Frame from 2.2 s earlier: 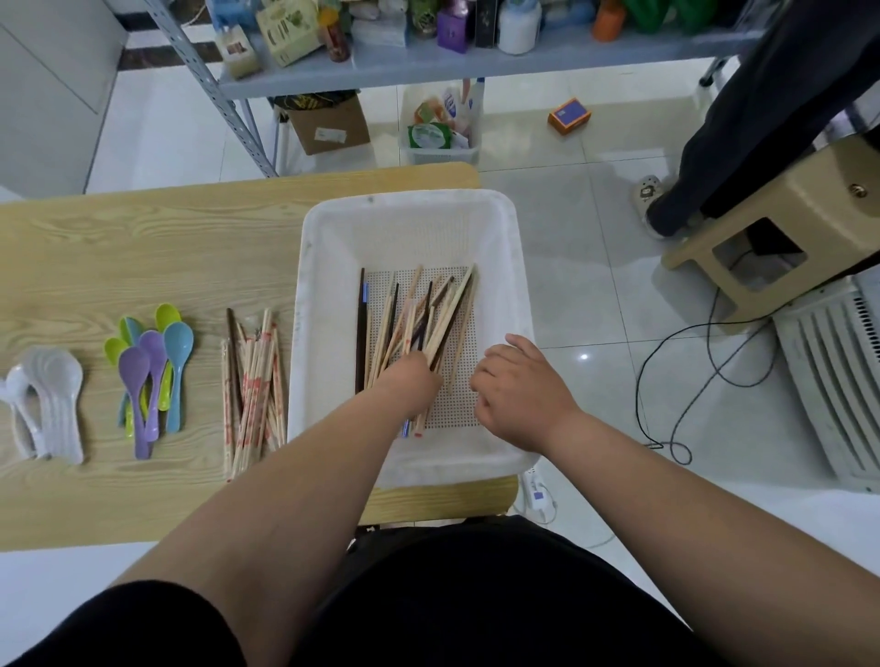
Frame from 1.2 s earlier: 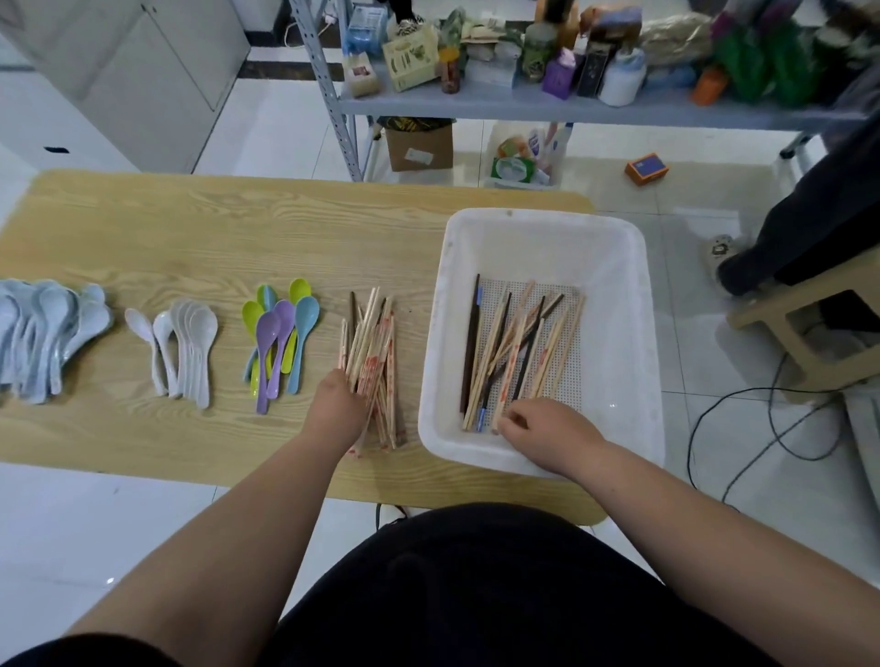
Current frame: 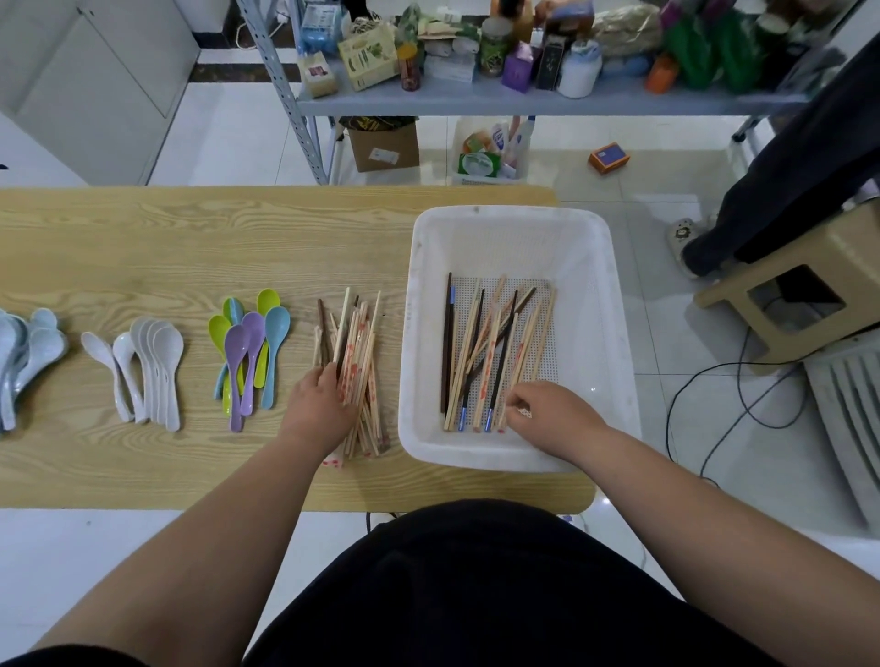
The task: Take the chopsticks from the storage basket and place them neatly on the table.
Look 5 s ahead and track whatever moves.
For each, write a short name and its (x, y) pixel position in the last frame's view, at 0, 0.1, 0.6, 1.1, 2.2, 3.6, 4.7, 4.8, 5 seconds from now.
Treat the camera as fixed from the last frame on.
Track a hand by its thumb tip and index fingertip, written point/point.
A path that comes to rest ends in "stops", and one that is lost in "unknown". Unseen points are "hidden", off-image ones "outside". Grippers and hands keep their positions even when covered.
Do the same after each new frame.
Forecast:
bunch of light and black chopsticks: (524, 351) (524, 351) (528, 344) (525, 348) (395, 285) (364, 371) (388, 360) stops
bunch of mixed chopsticks: hidden hidden hidden hidden hidden (442, 341) (495, 345) (496, 344) (509, 345)
left hand: (353, 395)/(334, 370) (360, 373)/(350, 351) (458, 402)/(452, 359) (458, 402)/(456, 363) (299, 448)/(303, 405) (279, 481)/(292, 435) (450, 423)/(451, 384) stops
right hand: (507, 408)/(507, 413) (516, 402)/(515, 393) (503, 371)/(538, 342) (518, 377)/(538, 347) (384, 304)/(382, 317) (329, 372)/(331, 346) (478, 368)/(492, 353) (488, 369)/(500, 342) (503, 376)/(510, 328)

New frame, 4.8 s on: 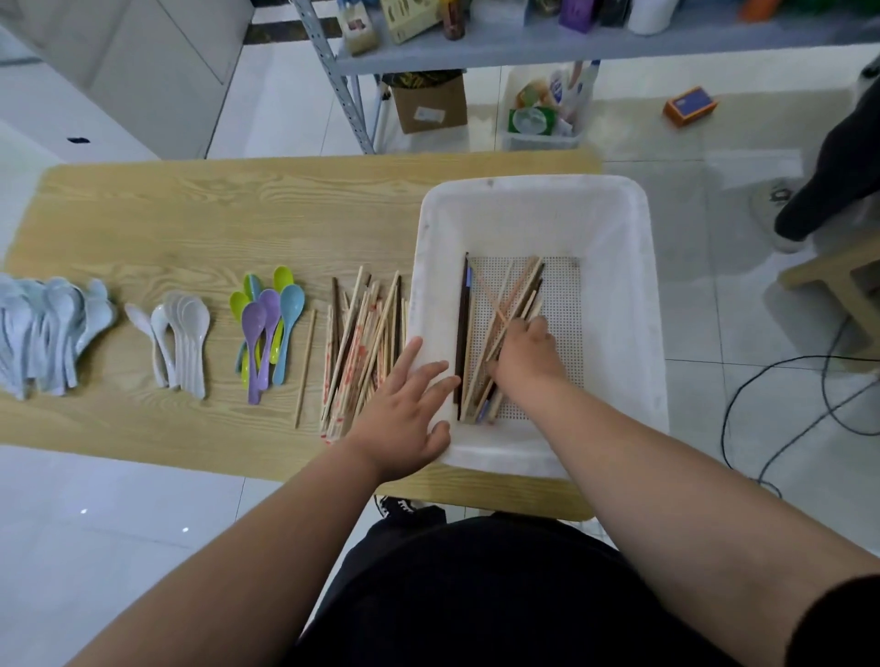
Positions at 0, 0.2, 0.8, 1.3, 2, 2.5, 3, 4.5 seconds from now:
bunch of mixed chopsticks: (506, 334) (521, 336) (537, 340) (539, 327) (490, 332) (498, 329) (364, 275) (316, 349)
left hand: (444, 419)/(450, 377) (444, 419)/(449, 377) (443, 418)/(451, 374) (363, 396)/(372, 351) (296, 449)/(314, 406) (302, 446)/(316, 408) (277, 435)/(293, 394) (291, 398)/(301, 390)
right hand: (497, 360)/(515, 331) (514, 369)/(526, 317) (522, 341)/(542, 339) (535, 326)/(532, 333) (476, 335)/(516, 322) (491, 326)/(496, 339) (360, 279)/(355, 282) (389, 341)/(387, 321)

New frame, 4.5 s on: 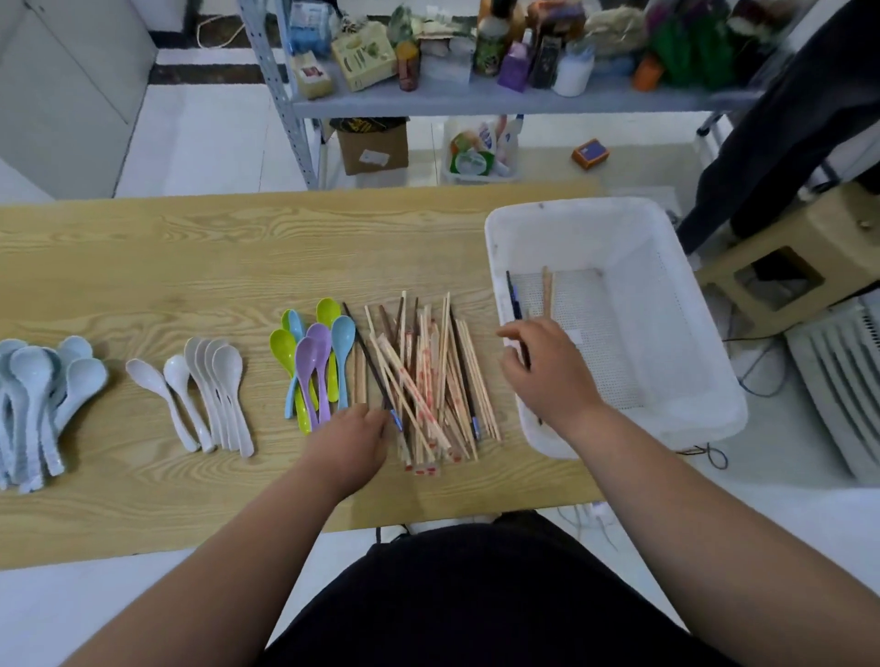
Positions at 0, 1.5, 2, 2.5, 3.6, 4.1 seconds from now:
small bunch of dark and light chopsticks: (523, 341) (567, 342) (586, 331) (497, 285) (409, 375) (409, 375)
left hand: (379, 430)/(378, 422) (554, 381)/(528, 341) (544, 409)/(520, 353) (440, 430)/(435, 392) (366, 474)/(376, 420) (398, 467)/(392, 412)
right hand: (510, 349)/(498, 332) (575, 352)/(574, 342) (586, 330)/(589, 337) (491, 285)/(494, 294) (478, 401)/(477, 357) (522, 416)/(510, 369)

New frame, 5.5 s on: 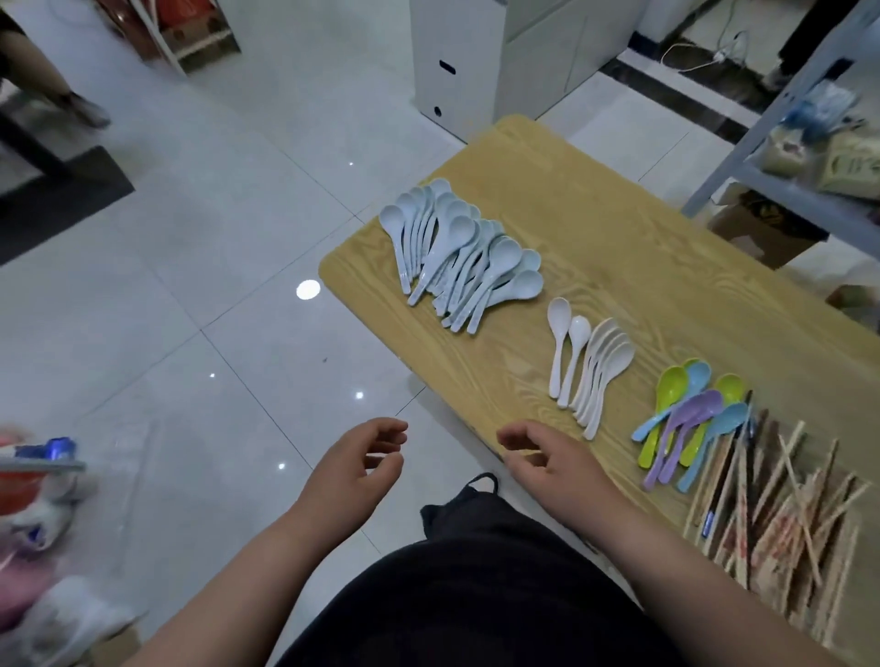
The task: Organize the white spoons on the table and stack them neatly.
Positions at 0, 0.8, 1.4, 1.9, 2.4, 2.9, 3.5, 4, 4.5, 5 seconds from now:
stack of white soup spoons: (401, 241) (401, 241) (406, 230) (399, 240) (400, 235) (382, 210) (471, 239) (517, 229) (543, 221) (545, 212)
left hand: (393, 456)/(408, 427) (363, 252)/(379, 243) (392, 218)/(403, 198) (394, 215)/(396, 206) (394, 211)/(390, 207) (372, 184)/(382, 180) (465, 198)/(462, 206) (504, 218)/(516, 198) (521, 210)/(533, 202) (528, 196)/(538, 190)
right hand: (508, 455)/(495, 440) (458, 250)/(455, 241) (407, 240)/(421, 236) (399, 264)/(408, 248) (408, 253)/(413, 243) (369, 221)/(389, 243) (470, 252)/(491, 260) (523, 250)/(534, 258) (556, 238)/(570, 235) (555, 226)/(568, 221)

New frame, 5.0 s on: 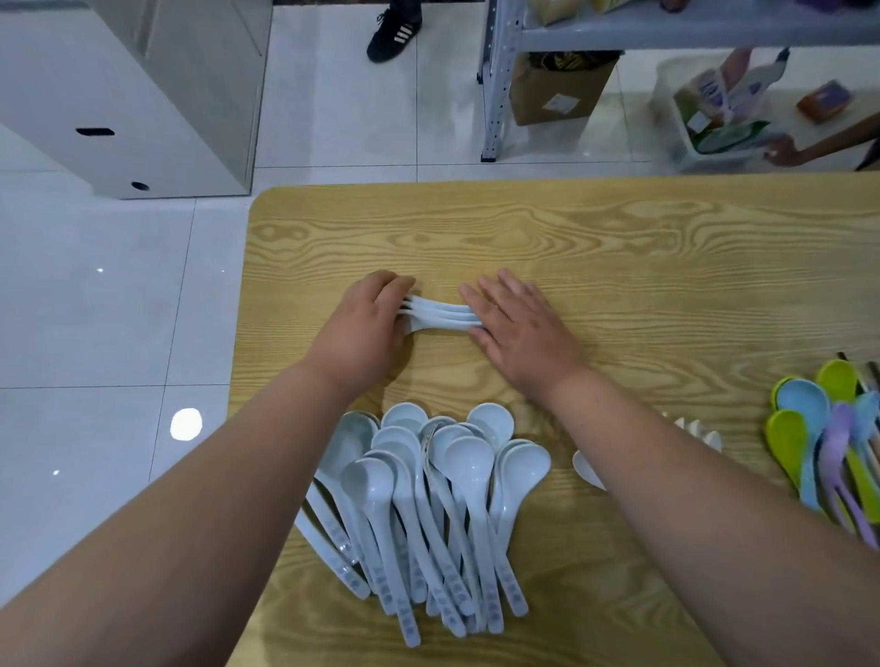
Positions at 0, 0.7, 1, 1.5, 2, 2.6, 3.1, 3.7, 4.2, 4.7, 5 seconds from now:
stack of white soup spoons: hidden hidden hidden hidden (441, 519) (447, 556) (439, 584) (597, 657) (496, 658) (358, 634) (412, 537)
left hand: (402, 320)/(399, 290) (412, 325)/(399, 278) (405, 329)/(396, 281) (443, 465)/(442, 417) (453, 469)/(457, 452) (431, 492)/(428, 503) (409, 494)/(426, 483) (608, 576)/(580, 517) (417, 570)/(408, 540) (290, 633)/(324, 563) (342, 550)/(368, 507)
right hand: (472, 330)/(471, 295) (468, 329)/(469, 280) (471, 332)/(471, 278) (537, 491)/(543, 465) (504, 511)/(513, 519) (485, 490)/(521, 499) (536, 528)/(557, 527) (566, 633)/(561, 619) outside outside (470, 567)/(461, 542)

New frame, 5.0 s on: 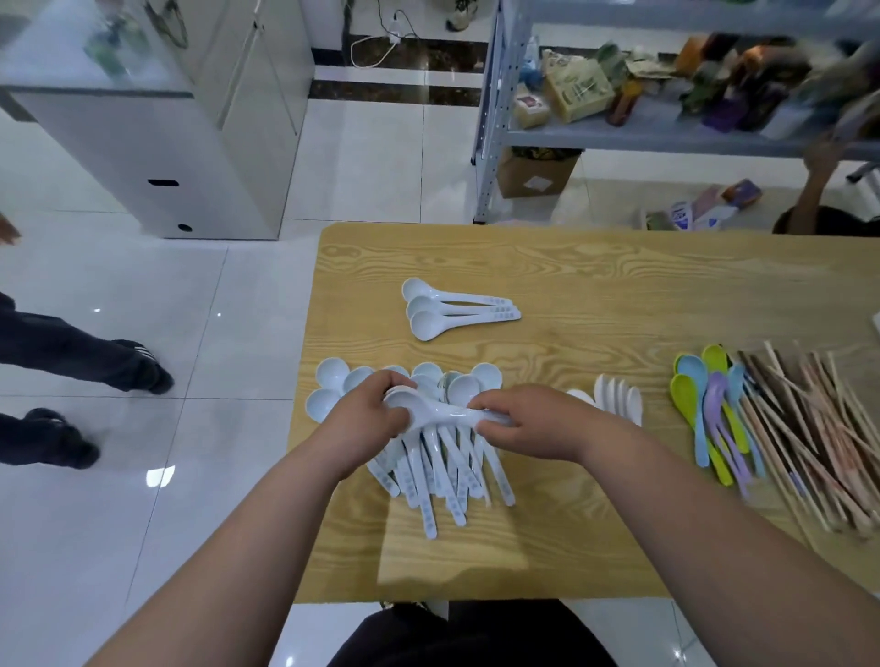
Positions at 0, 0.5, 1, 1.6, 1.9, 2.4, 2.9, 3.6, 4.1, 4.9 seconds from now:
stack of white soup spoons: (443, 411) (474, 278) (472, 261) (453, 286) (454, 288) (452, 289) (452, 288) (444, 283) stops
left hand: (401, 417)/(417, 393) (427, 295)/(397, 264) (430, 321)/(421, 293) (428, 318)/(425, 282) (447, 316)/(428, 281) (445, 318)/(424, 287) (445, 316)/(422, 282) (432, 319)/(417, 283) (420, 307)/(411, 268) (403, 409)/(396, 409)
right hand: (478, 423)/(471, 421) (498, 298)/(490, 287) (492, 278)/(486, 261) (472, 308)/(463, 282) (463, 317)/(465, 292) (460, 315)/(468, 293) (459, 316)/(467, 278) (457, 322)/(463, 272) (455, 323)/(464, 273) (464, 445)/(476, 409)

